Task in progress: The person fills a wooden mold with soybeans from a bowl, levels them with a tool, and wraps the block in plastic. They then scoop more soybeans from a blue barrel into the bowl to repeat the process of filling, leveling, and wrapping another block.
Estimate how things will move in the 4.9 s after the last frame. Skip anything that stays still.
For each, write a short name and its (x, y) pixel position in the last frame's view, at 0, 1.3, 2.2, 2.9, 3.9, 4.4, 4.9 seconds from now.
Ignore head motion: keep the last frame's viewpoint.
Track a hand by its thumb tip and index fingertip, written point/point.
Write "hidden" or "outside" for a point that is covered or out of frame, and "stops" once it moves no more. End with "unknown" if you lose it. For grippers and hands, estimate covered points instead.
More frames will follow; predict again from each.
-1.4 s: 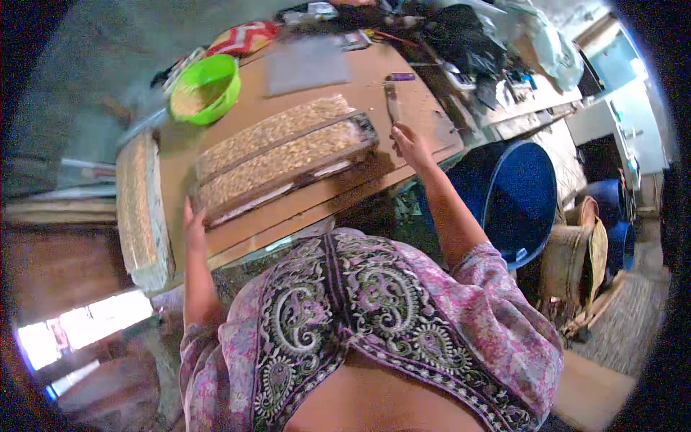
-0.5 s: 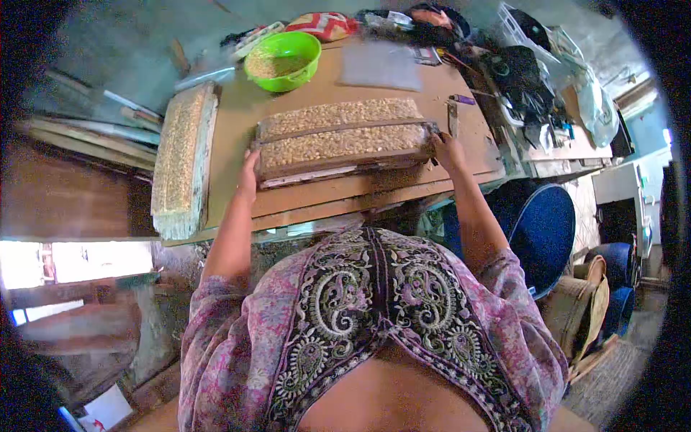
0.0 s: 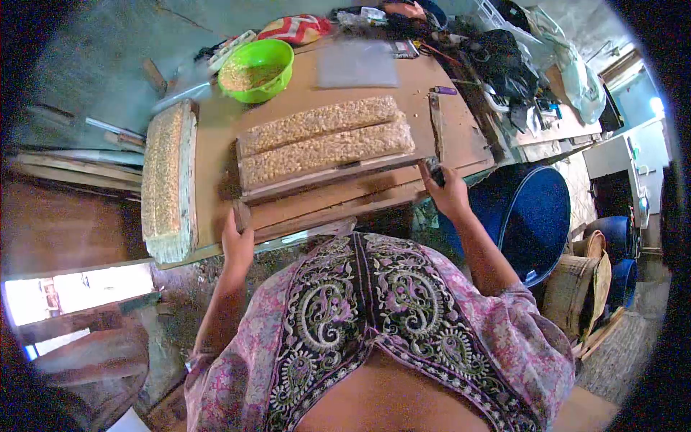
green plastic bowl of soybeans: (256, 71) (256, 71) (256, 71) (256, 71) (425, 41) stops
rectangular wooden mold frame: (337, 192) (336, 178) (426, 54) (396, 54) stops
white board with wrapped soybean blocks: (324, 145) (324, 145) (324, 145) (324, 145) (324, 145) (324, 145) (306, 137)
left hand: (249, 218)/(230, 201) (249, 200)/(234, 185) (236, 172)/(212, 161) (272, 202)/(237, 182) (272, 200)/(244, 185) (270, 198)/(239, 175) (255, 188)/(224, 175)
right hand: (428, 175)/(436, 169) (422, 159)/(433, 151) (474, 97)/(485, 111) (396, 37)/(396, 41) (438, 42)/(435, 42) (434, 108)/(428, 104) (382, 146)/(386, 125)

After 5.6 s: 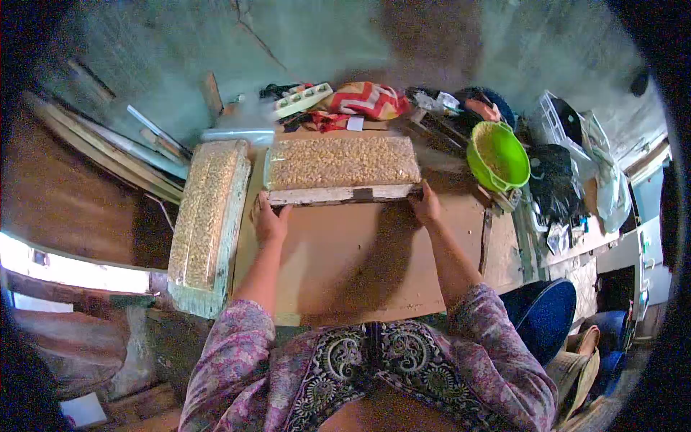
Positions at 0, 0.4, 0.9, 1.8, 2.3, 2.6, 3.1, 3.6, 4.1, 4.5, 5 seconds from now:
white board with wrapped soybean blocks: (342, 170) (335, 157) stops
left hand: (288, 204)/(260, 189) (280, 188)/(253, 174) (298, 224)/(287, 222) (298, 323)/(294, 308) (223, 364)/(222, 350) (199, 350)/(199, 346) (194, 313)/(194, 309) unknown
right hand: (407, 196)/(419, 176) (399, 183)/(412, 162) (400, 200)/(414, 179) (297, 292)/(304, 270) (268, 294)/(275, 277) (270, 291)/(275, 274) (277, 282)/(283, 268) (285, 286)/(292, 277) (245, 278)/(251, 265) (251, 278)/(258, 268) (252, 276)/(258, 266)

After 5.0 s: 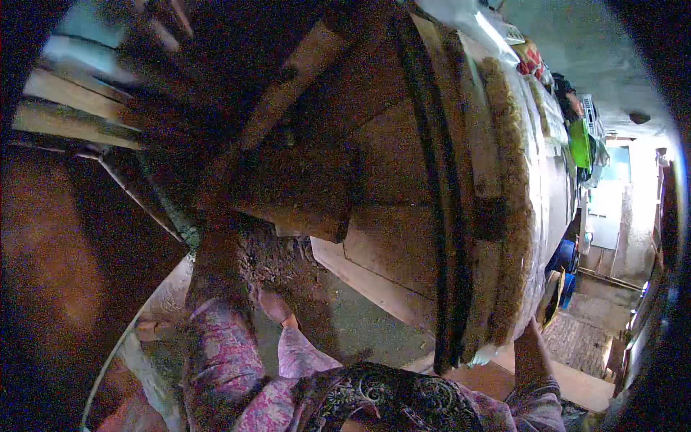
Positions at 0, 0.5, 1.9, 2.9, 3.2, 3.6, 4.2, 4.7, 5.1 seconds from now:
green plastic bowl of soybeans: (580, 144) (580, 144) (580, 144) (580, 144) (581, 145) (599, 160) (585, 166) (578, 164) (594, 161)
worn bare whitish wooden board: hidden hidden (565, 253) (525, 201) stops
right hand: (532, 265)/(525, 251) (533, 262)/(533, 256) (592, 299)/(596, 295) (605, 208)/(606, 202) (594, 162)/(586, 158) (601, 177)/(600, 170) (583, 178)/(581, 177) (578, 182)/(577, 181) (593, 176)/(592, 175)

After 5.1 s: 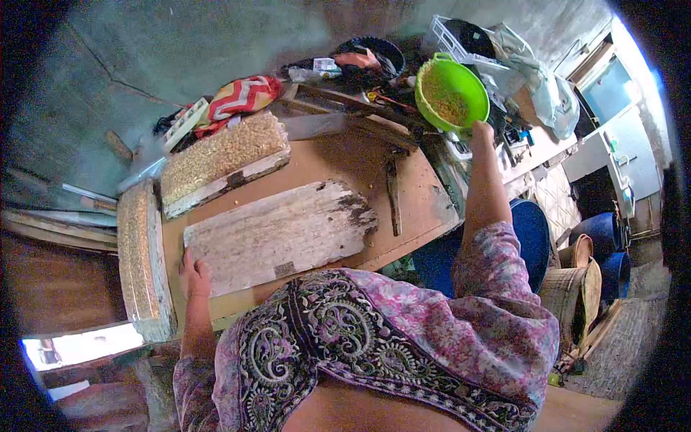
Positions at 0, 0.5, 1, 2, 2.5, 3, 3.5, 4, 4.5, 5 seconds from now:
green plastic bowl of soybeans: (451, 95) (422, 67) (387, 47) (368, 58) stops
rectangular wooden mold frame: (352, 114) (352, 114) (352, 114) (369, 107) (275, 209) (267, 220) stops
stack of translucent plastic sheets: (317, 126) (317, 126) (317, 126) (317, 126) (317, 126) (317, 126) (317, 126) (317, 126) (306, 112) (318, 101)
left hand: (198, 260)/(188, 245) (197, 260)/(187, 245) (199, 263)/(187, 248) (200, 261)/(188, 247) (194, 258)/(177, 247) (212, 261)/(199, 260) (208, 259)/(191, 253) (208, 264)/(192, 253) (210, 269)/(195, 263) (207, 269)/(191, 258)
right hand: (473, 117)/(471, 117) (447, 83)/(446, 83) (410, 52)/(408, 53) (392, 121)/(390, 118) (321, 215)/(314, 203) (313, 228)/(302, 210) (353, 193)/(369, 179) (316, 131)/(310, 104) (319, 113)/(321, 115) (343, 114)/(352, 110)

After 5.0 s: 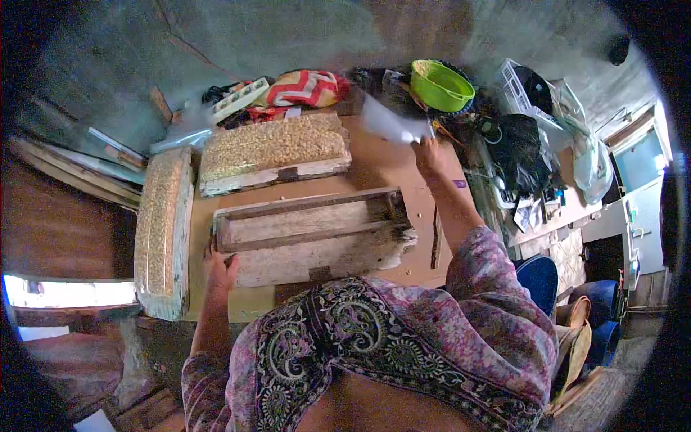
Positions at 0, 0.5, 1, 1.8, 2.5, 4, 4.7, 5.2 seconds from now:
single clear plastic sheet: hidden (394, 147) (393, 135) (405, 150) (304, 234) (311, 220) (297, 144) (308, 205)
stack of translucent plastic sheets: (393, 120) (394, 149) stops
left hand: (235, 257)/(219, 242) (233, 255)/(219, 241) (234, 254)/(215, 236) (340, 192)/(344, 185) (237, 225)/(232, 224) (225, 215)/(228, 210) (194, 175)/(193, 169) (220, 229)/(224, 229)
right hand: (414, 139)/(422, 137) (397, 157)/(400, 152) (415, 123)/(411, 123) (488, 111)/(486, 113) (360, 229)/(363, 212) (395, 190)/(403, 177) (411, 117)/(411, 115) (397, 218)/(398, 210)

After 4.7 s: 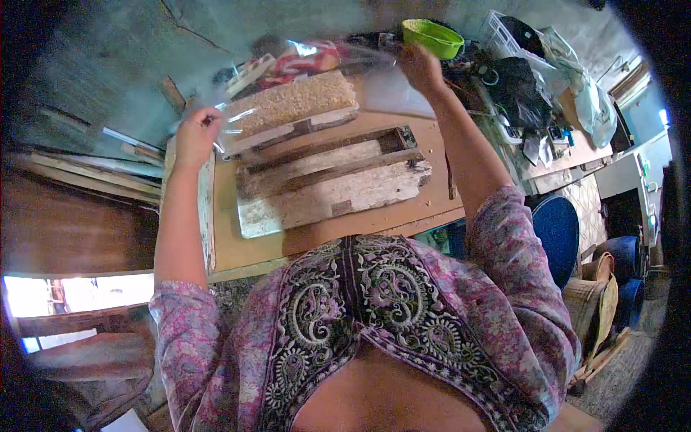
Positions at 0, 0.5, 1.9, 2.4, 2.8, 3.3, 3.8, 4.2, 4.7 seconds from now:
flat knife-like leveling tool: (449, 176) (449, 176) (449, 176) (449, 176) (449, 176) (454, 145) (399, 137) (402, 146) (402, 146)
single clear plastic sheet: (308, 92) (324, 150) (325, 166) (325, 163) (338, 168) (334, 162) stops
left hand: (218, 119)/(216, 114) (242, 175)/(246, 175) (262, 196)/(255, 183) (287, 179)/(278, 173) (326, 180)/(323, 167) (315, 178)/(315, 139) (317, 179)/(314, 139) (306, 173)/(302, 137) (254, 174)/(238, 158)
right hand: (403, 54)/(403, 53) (408, 146)/(408, 139) (405, 145)/(408, 143) (378, 148)/(374, 146) (394, 132)/(394, 123) (455, 166)/(456, 159) (409, 155)/(408, 146) (447, 77)/(446, 83) (447, 42)/(439, 44)

